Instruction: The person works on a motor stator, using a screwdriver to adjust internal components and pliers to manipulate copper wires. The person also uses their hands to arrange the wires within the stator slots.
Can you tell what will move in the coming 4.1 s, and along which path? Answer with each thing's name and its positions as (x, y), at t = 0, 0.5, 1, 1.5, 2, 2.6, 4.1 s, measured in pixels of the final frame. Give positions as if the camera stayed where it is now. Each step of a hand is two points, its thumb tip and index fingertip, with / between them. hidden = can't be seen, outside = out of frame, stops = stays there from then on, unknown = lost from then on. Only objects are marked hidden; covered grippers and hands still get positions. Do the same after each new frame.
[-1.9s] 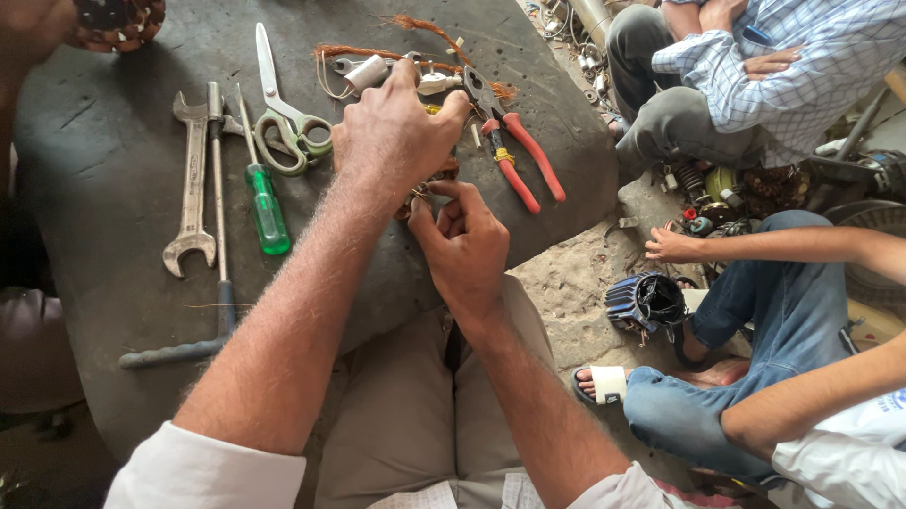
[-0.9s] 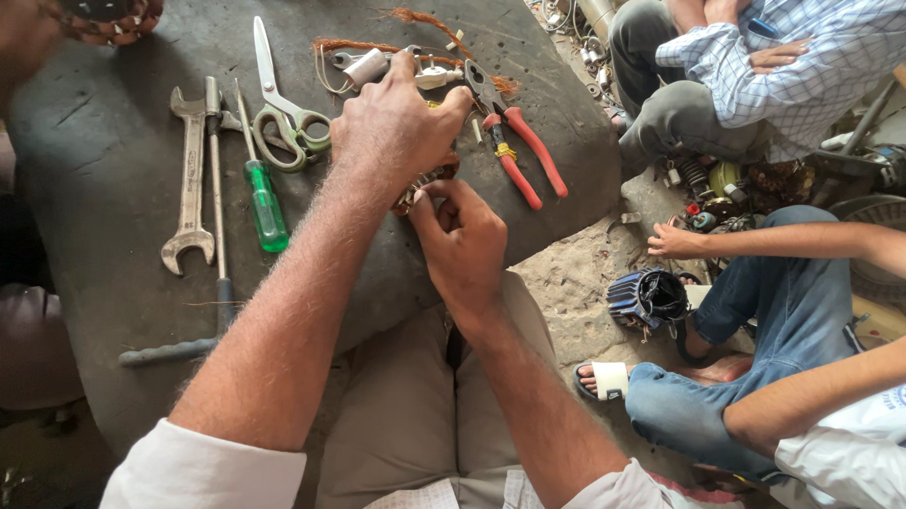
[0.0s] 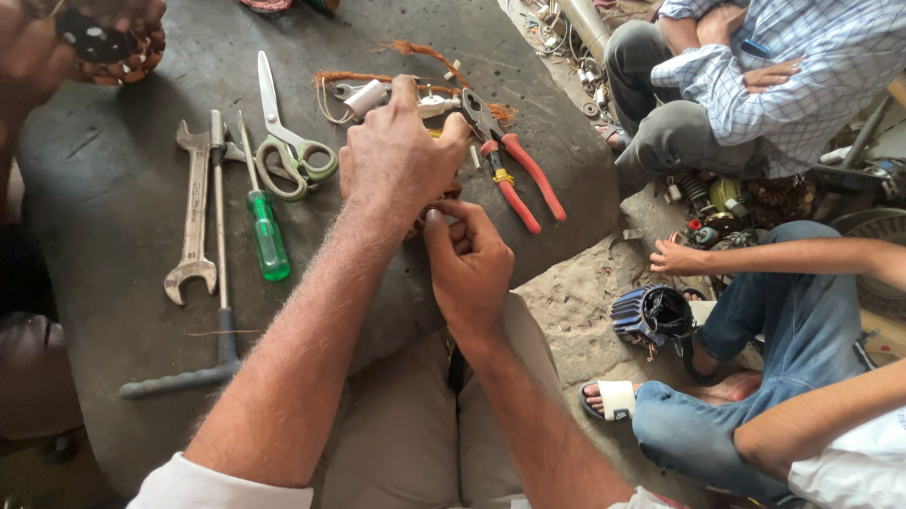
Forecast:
left hand: (453, 122)/(408, 102) (451, 121)/(399, 93) (457, 125)/(407, 100) (451, 128)/(407, 99) (440, 121)/(399, 103) (453, 128)/(399, 108) (449, 129)/(396, 81)
right hand: (434, 215)/(438, 205) (414, 223)/(428, 216) (427, 209)/(432, 211) (430, 209)/(435, 202) (425, 215)/(433, 205) (429, 212)/(432, 208) (419, 223)/(427, 216)

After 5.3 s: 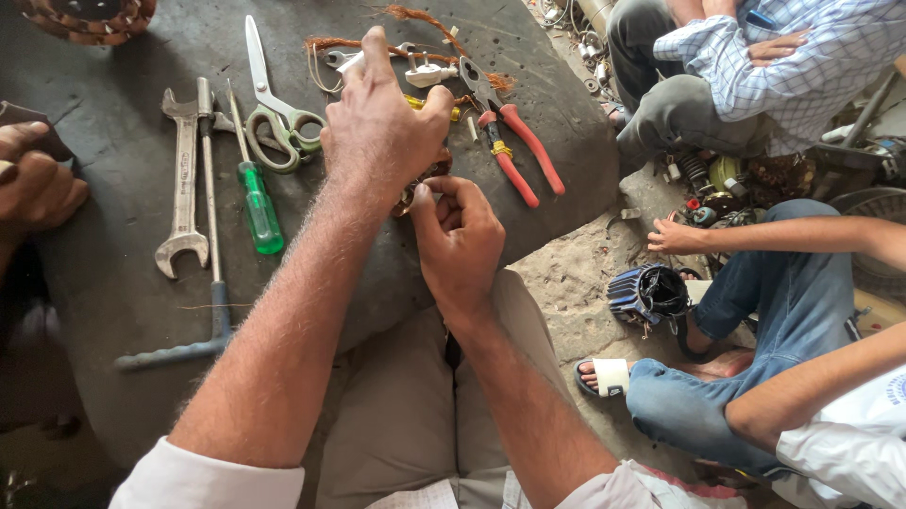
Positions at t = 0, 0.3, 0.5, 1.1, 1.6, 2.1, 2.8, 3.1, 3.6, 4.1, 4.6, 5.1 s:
left hand: (439, 98)/(371, 26) (444, 99)/(378, 36) (445, 103)/(380, 51) (423, 90)/(383, 59) (419, 85)/(381, 66) (425, 87)/(392, 81) (428, 82)/(392, 63) (423, 79)/(379, 54) (437, 96)/(377, 49) (436, 96)/(378, 46) (427, 88)/(370, 45) (424, 85)/(361, 56)
right hand: (422, 189)/(429, 185) (414, 193)/(427, 184) (415, 188)/(424, 184) (430, 181)/(430, 174) (432, 187)/(432, 183) (417, 193)/(425, 188) (423, 181)/(428, 177) (422, 192)/(433, 180) (424, 187)/(431, 185) (425, 183)/(432, 180) (432, 186)/(437, 178) (429, 189)/(457, 176)

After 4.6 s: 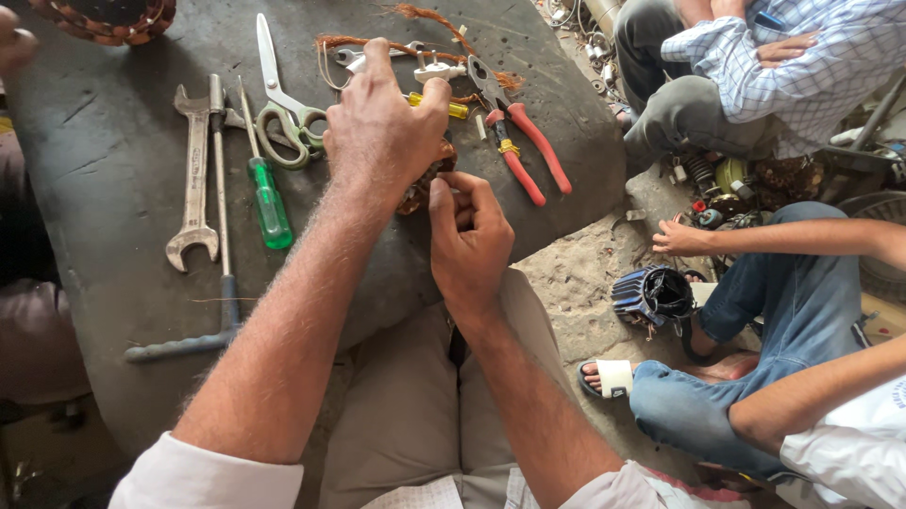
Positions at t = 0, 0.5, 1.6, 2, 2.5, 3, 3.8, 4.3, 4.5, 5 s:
copper-wound motor stator: (416, 174) (407, 174) (393, 173) (399, 176) (400, 178) (402, 176) (407, 175) (405, 174) (399, 172) (398, 173)
left hand: (435, 87)/(379, 44) (431, 84)/(369, 55) (427, 89)/(389, 111) (446, 99)/(393, 119) (443, 106)/(403, 127) (432, 102)/(401, 127) (427, 96)/(399, 117) (418, 91)/(397, 105) (400, 87)/(379, 109) (409, 78)/(387, 105)
right hand: (437, 183)/(443, 176) (435, 186)/(463, 174) (429, 168)/(453, 137) (430, 172)/(452, 142) (418, 170)/(453, 136) (405, 162)/(438, 153) (411, 153)/(440, 136) (399, 160)/(437, 132) (399, 160)/(436, 132) (429, 164)/(445, 124)

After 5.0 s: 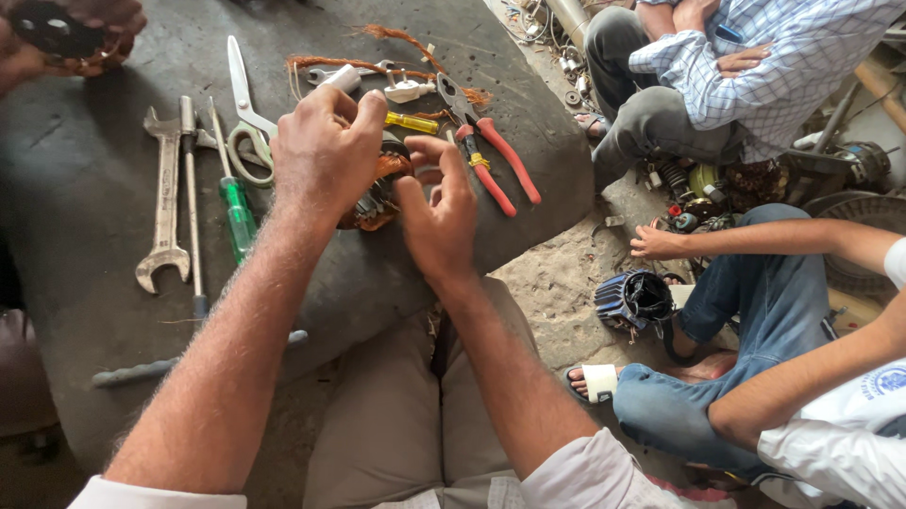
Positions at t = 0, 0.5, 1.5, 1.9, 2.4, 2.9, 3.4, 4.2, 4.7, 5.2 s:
copper-wound motor stator: (369, 188) (378, 187) (382, 186) (429, 192) (429, 190) (398, 190) (387, 186) stops
left hand: (375, 97)/(357, 123) (404, 105)/(372, 132) (398, 112)/(369, 134) (446, 136)/(411, 138) (445, 138)/(419, 143) (415, 96)/(370, 118) (429, 99)/(381, 109) (432, 106)/(388, 122) (406, 96)/(372, 126) (418, 112)/(362, 86)
right hand: (400, 179)/(414, 139) (366, 182)/(408, 131) (381, 177)/(413, 141) (406, 182)/(442, 154) (410, 180)/(443, 151) (405, 180)/(428, 141) (439, 179)/(439, 190) (400, 198)/(407, 194) (404, 199)/(412, 194) (392, 208)/(402, 197)

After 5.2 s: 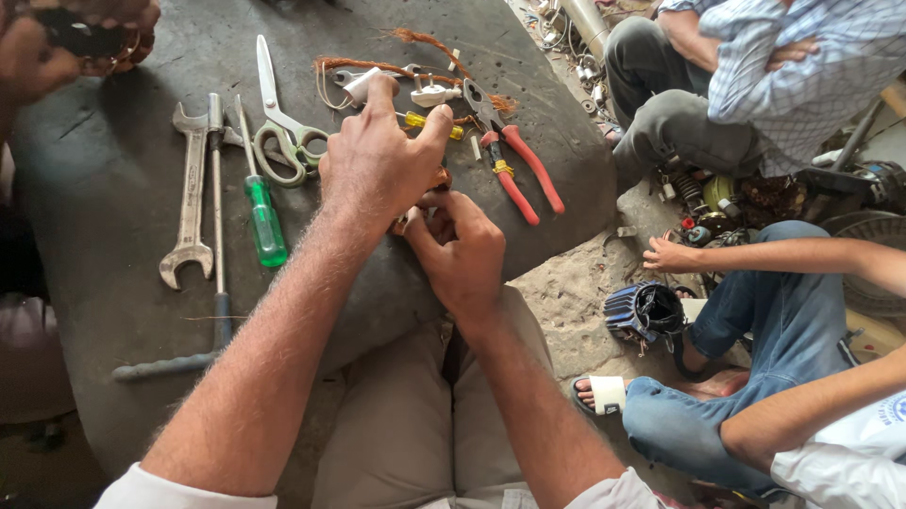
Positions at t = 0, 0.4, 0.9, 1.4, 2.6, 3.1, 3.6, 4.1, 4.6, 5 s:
left hand: (446, 114)/(389, 85) (451, 113)/(405, 113) (452, 117)/(409, 124) (437, 114)/(405, 133) (438, 111)/(403, 124) (440, 109)/(402, 117) (436, 105)/(394, 112) (438, 107)/(395, 109) (431, 104)/(400, 125) (436, 106)/(403, 128)
right hand: (414, 211)/(424, 201) (423, 206)/(432, 198) (417, 206)/(427, 198) (427, 201)/(433, 192) (411, 212)/(424, 199) (400, 368)/(397, 356) (393, 465)/(386, 447) (432, 227)/(430, 223) (417, 213)/(424, 188) (403, 219)/(416, 186)

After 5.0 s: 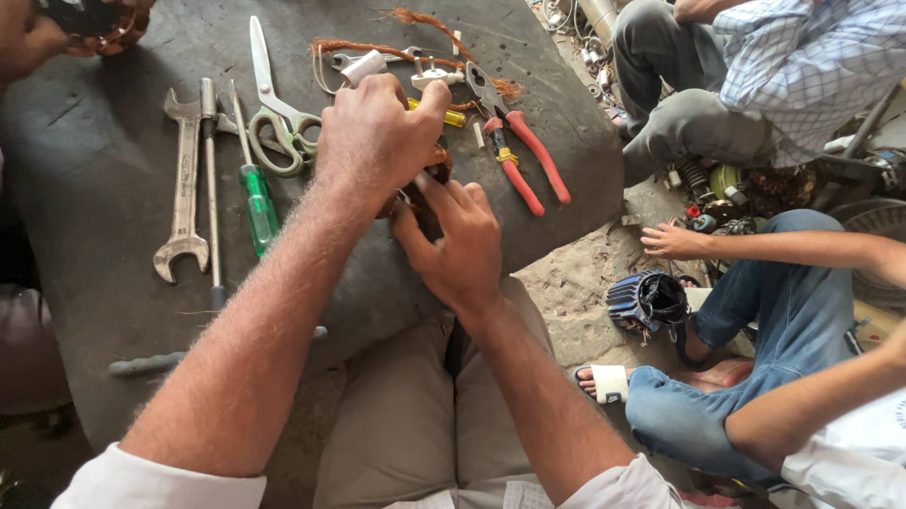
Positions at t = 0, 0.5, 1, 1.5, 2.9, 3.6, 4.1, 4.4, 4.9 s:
left hand: (435, 90)/(401, 113) (442, 89)/(400, 118) (424, 88)/(390, 92) (419, 95)/(384, 76) (412, 91)/(381, 82) (424, 101)/(386, 99) (423, 100)/(386, 101) (428, 104)/(389, 102) (429, 106)/(392, 107)
right hand: (402, 208)/(415, 173) (408, 203)/(408, 189) (420, 204)/(423, 169) (425, 203)/(424, 170) (417, 200)/(429, 196) (412, 203)/(416, 187) (418, 204)/(426, 199) (409, 204)/(421, 196) (410, 197)/(421, 194)

